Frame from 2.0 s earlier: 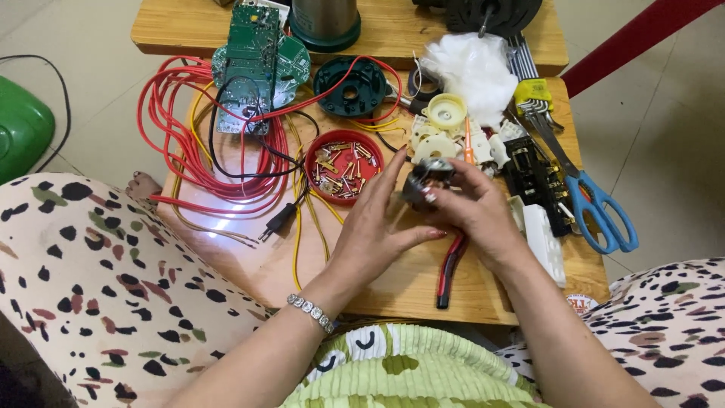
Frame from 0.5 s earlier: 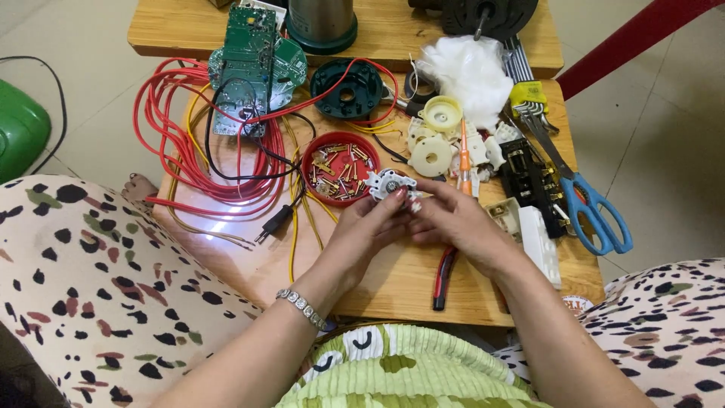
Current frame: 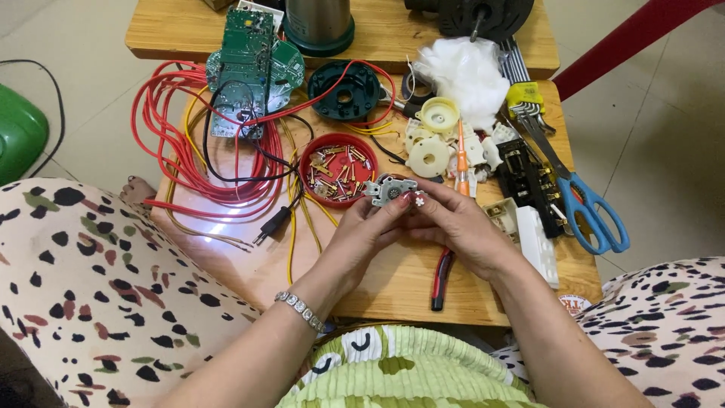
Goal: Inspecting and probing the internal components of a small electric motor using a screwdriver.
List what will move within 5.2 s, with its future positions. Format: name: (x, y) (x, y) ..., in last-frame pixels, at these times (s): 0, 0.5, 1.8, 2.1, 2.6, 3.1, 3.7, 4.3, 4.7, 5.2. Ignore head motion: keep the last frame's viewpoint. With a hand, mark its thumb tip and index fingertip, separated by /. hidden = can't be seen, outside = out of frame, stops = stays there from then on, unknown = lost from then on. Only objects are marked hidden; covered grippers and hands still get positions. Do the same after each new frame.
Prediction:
small electric motor with metal bracket: (392, 193) (414, 201) (399, 192) stops
left hand: (410, 196)/(394, 198) (399, 191)/(396, 199) (366, 177)/(392, 198) (366, 177)/(392, 197) (375, 189)/(393, 198) (376, 193)/(386, 194) (370, 191)/(386, 198) (376, 194)/(381, 187) (388, 210)/(385, 176) (400, 228)/(383, 174)
right hand: (413, 198)/(406, 180) (430, 187)/(416, 178) (430, 174)/(417, 189) (430, 174)/(417, 188) (430, 177)/(418, 190) (430, 180)/(421, 195) (427, 182)/(417, 198) (423, 192)/(418, 185) stops

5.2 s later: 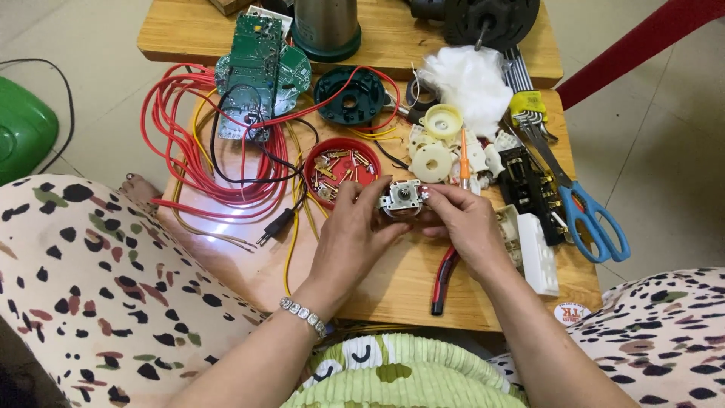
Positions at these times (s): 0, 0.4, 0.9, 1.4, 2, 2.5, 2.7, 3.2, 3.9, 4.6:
small metal screw: hidden hidden hidden hidden hidden hidden hidden hidden (369, 167) (388, 185)
left hand: (405, 232)/(389, 178) (404, 231)/(392, 180) (411, 234)/(395, 185) (401, 233)/(392, 184) (406, 225)/(394, 178) (408, 235)/(383, 166) (340, 176)/(337, 170) (352, 188)/(334, 188) (364, 173)/(373, 158) (388, 191)/(390, 182)
right hand: (427, 195)/(424, 189) (435, 187)/(422, 187) (434, 191)/(427, 193) (425, 197)/(422, 194) (433, 192)/(424, 189) (402, 231)/(406, 182) (397, 233)/(405, 184) (396, 235)/(404, 186) (398, 236)/(404, 188) (403, 233)/(411, 185)

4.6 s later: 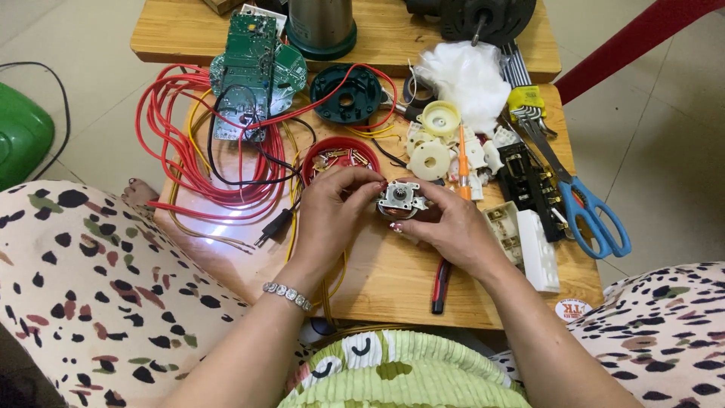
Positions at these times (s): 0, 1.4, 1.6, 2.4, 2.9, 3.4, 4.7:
small metal screw: (383, 184) hidden hidden (385, 181) (361, 168) (379, 189) hidden
left hand: (383, 189)/(384, 181) (386, 201)/(384, 188) (386, 201)/(386, 183) (384, 192)/(386, 180) (359, 179)/(368, 174) (372, 197)/(376, 190) (384, 192)/(381, 193)

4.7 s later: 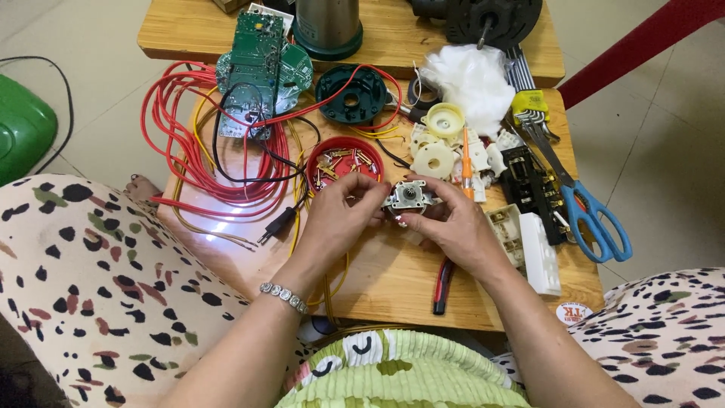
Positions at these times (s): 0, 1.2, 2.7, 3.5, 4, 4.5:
left hand: (389, 192)/(386, 193) (390, 198)/(387, 192) (326, 185)/(343, 189) (335, 184)/(349, 176) (329, 188)/(333, 173) (340, 186)/(340, 178)

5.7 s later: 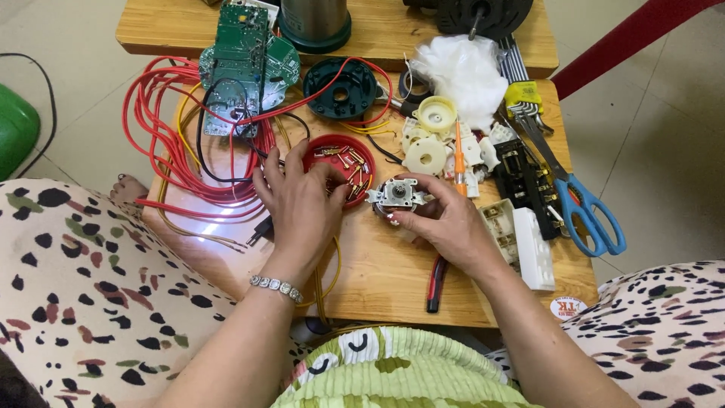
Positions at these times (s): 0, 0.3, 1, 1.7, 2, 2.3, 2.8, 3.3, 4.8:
small metal screw: hidden hidden hidden (377, 168) (407, 183) (409, 198) (423, 191) (413, 193) (415, 187)
left hand: (345, 191)/(340, 182) (345, 190)/(343, 180) (350, 193)/(342, 188) (376, 177)/(370, 171) (395, 195)/(399, 186) (407, 206)/(402, 195) (411, 229)/(392, 146) (406, 231)/(394, 168) (403, 230)/(394, 175)
right hand: (393, 219)/(405, 181) (392, 218)/(404, 180) (393, 218)/(405, 182) (398, 209)/(406, 173) (429, 176)/(420, 171) (418, 193)/(417, 192) (433, 186)/(434, 182) (418, 196)/(419, 191) (423, 192)/(423, 185)

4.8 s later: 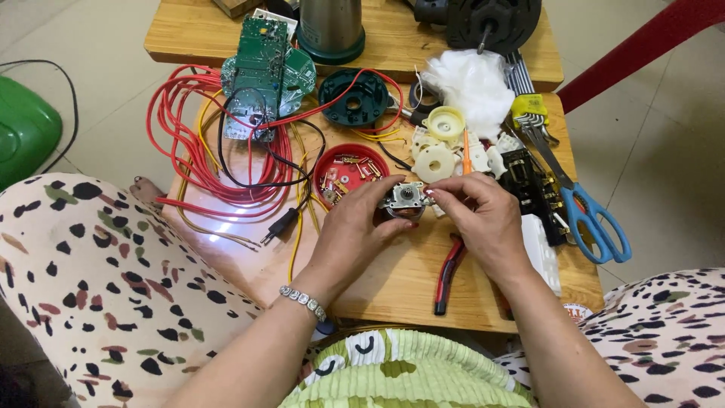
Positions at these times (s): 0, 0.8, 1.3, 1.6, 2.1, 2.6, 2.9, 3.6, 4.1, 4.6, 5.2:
right hand: (432, 195)/(432, 188) (431, 193)/(432, 189) (425, 189)/(424, 188) (421, 189)/(429, 181) (420, 192)/(428, 176) (427, 198)/(422, 183) (425, 203)/(423, 185) (423, 199)/(423, 181) (429, 193)/(429, 190) (430, 192)/(428, 191) (440, 181)/(427, 192)

